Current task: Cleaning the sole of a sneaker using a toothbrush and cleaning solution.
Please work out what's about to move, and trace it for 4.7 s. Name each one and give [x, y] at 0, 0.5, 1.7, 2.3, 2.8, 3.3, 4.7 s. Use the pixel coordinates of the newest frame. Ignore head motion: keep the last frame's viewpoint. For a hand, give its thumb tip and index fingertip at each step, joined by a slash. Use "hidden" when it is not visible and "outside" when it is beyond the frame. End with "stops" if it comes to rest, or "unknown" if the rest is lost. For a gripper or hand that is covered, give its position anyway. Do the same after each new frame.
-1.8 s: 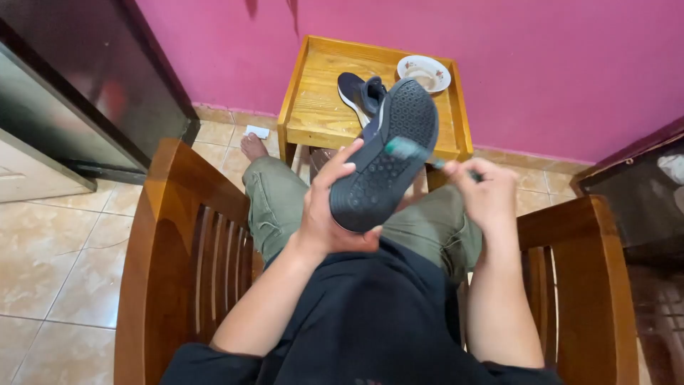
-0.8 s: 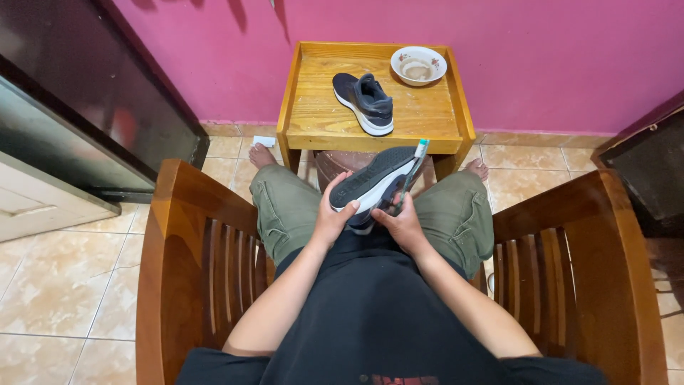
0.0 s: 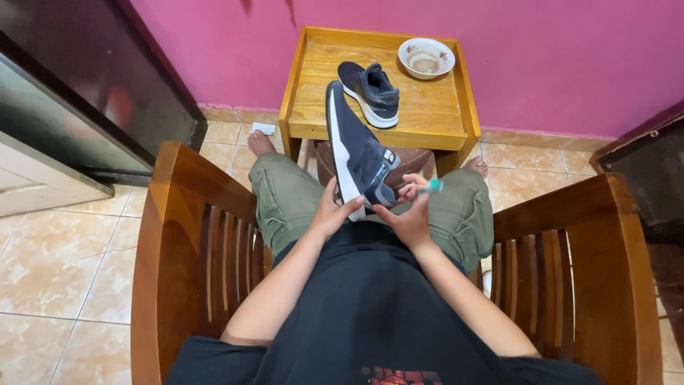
teal and white toothbrush: [420, 191] [407, 176] [400, 169] stops
left hand: [368, 198]/[344, 172] [360, 184]/[344, 174] [357, 178]/[344, 187] [358, 178]/[345, 187] [359, 179]/[345, 188] [358, 177]/[344, 187] [366, 193]/[343, 180]
right hand: [372, 205]/[408, 197] [372, 207]/[394, 198] [372, 203]/[391, 200] stops

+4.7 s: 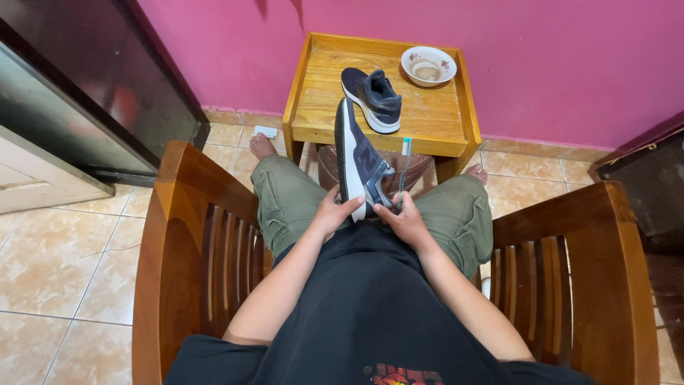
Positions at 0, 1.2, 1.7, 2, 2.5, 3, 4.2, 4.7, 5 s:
navy sneaker with white midsole and black sole: [359, 164] [358, 155] [365, 161] [370, 164] [367, 164] [367, 165] [349, 152] [343, 150] [341, 149]
teal and white toothbrush: [404, 174] [392, 183] [378, 192] [373, 198] [382, 191] [376, 196] [369, 201] [382, 192] [381, 194]
left hand: [368, 197]/[345, 184] [347, 202]/[319, 162] [345, 202]/[328, 163] [346, 205]/[335, 166] [347, 205]/[330, 164] [348, 205]/[329, 164] [345, 198]/[308, 165] [341, 195]/[307, 167] [338, 194]/[306, 168]
right hand: [373, 208]/[390, 206] [396, 194]/[395, 198] [382, 203]/[383, 210] [375, 207]/[378, 213] [387, 202]/[387, 210] [381, 204]/[381, 211] [374, 208]/[375, 214] [386, 202]/[387, 211] [387, 204]/[386, 213]

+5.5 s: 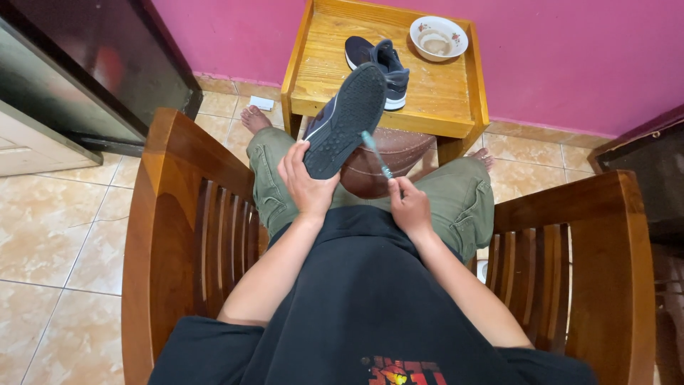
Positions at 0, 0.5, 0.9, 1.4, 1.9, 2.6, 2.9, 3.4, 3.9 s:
teal and white toothbrush: [386, 171] [393, 166] [381, 173] [380, 174] [375, 178] [369, 183] [396, 166] [383, 172] [375, 176]
right hand: [389, 181]/[387, 190] [396, 177]/[394, 184] [385, 182]/[386, 188] [384, 183]/[384, 186] [380, 186]/[378, 191] [375, 190]/[376, 194] [400, 174]/[397, 179] [385, 180]/[384, 185] [380, 183]/[381, 188]

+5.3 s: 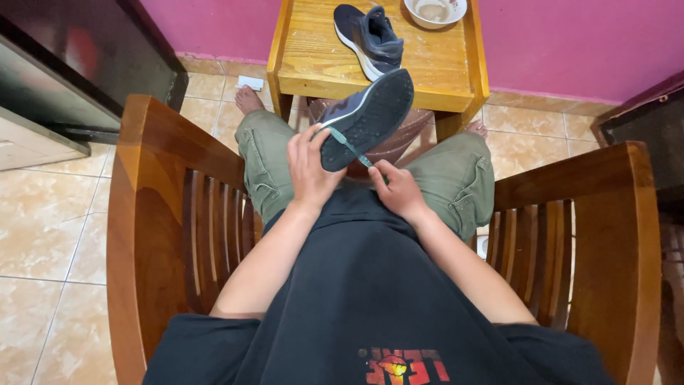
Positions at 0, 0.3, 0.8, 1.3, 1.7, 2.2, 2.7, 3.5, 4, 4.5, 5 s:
navy sneaker with white midsole and black sole: [362, 120] [358, 114] [359, 110] [358, 110] [358, 109] [355, 109] stops
teal and white toothbrush: [363, 160] [405, 139] [372, 156] [373, 157] [371, 158] [364, 167] [383, 148] [391, 142] [388, 143] [376, 151] [384, 145]
left hand: [345, 158]/[329, 129] [345, 156]/[318, 127] [345, 155]/[315, 128] [346, 154]/[314, 128] [345, 154]/[314, 127] [343, 153]/[312, 127] stops
right hand: [368, 169]/[369, 175] [406, 150]/[401, 160] [378, 165]/[377, 173] [376, 165]/[377, 174] [378, 166]/[376, 173] [371, 173]/[371, 177] [390, 157]/[386, 165] [396, 152]/[391, 161] [392, 152]/[387, 161] [381, 158]/[378, 171] [390, 153]/[388, 163]

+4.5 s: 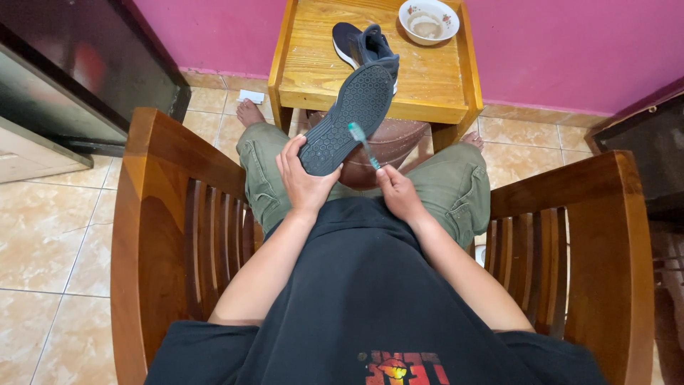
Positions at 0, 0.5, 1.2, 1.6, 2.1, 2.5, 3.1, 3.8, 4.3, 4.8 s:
teal and white toothbrush: [374, 161] [381, 156] [377, 161] [386, 155] [372, 160] [386, 154] [390, 154] [372, 165] [400, 149] [398, 147]
right hand: [379, 168]/[376, 181] [387, 164]/[385, 173] [380, 170]/[381, 178] [386, 164]/[386, 172] [376, 168]/[378, 177] [389, 164]/[389, 173] [390, 163]/[391, 172] [375, 174]/[379, 179] [399, 161]/[399, 170] [401, 160]/[398, 168]

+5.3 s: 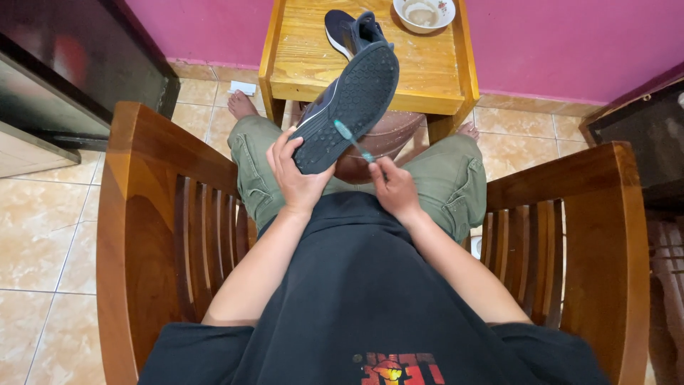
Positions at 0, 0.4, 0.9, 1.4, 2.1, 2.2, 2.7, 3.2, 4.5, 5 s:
navy sneaker with white midsole and black sole: [345, 109] [341, 109] [345, 112] [347, 116] [340, 109] [341, 111] [338, 111] [340, 104] [316, 78] [390, 58]
teal and white toothbrush: [367, 156] [375, 151] [391, 144] [374, 152] [375, 151] [385, 146] [351, 170] [387, 136] [418, 119] [449, 141]
left hand: [334, 152]/[302, 140] [330, 153]/[300, 141] [335, 154]/[303, 141] [336, 158]/[304, 140] [332, 154]/[296, 138] [333, 156]/[297, 139] [328, 157]/[294, 136] [333, 152]/[294, 132] [365, 161]/[354, 127] [383, 171]/[335, 73]
right hand: [371, 165]/[373, 169] [378, 161]/[379, 167] [392, 155]/[388, 161] [376, 162]/[377, 169] [376, 159]/[377, 167] [385, 155]/[383, 163] [359, 178]/[365, 180] [394, 146]/[391, 150] [401, 160]/[374, 173] [385, 190]/[400, 154]

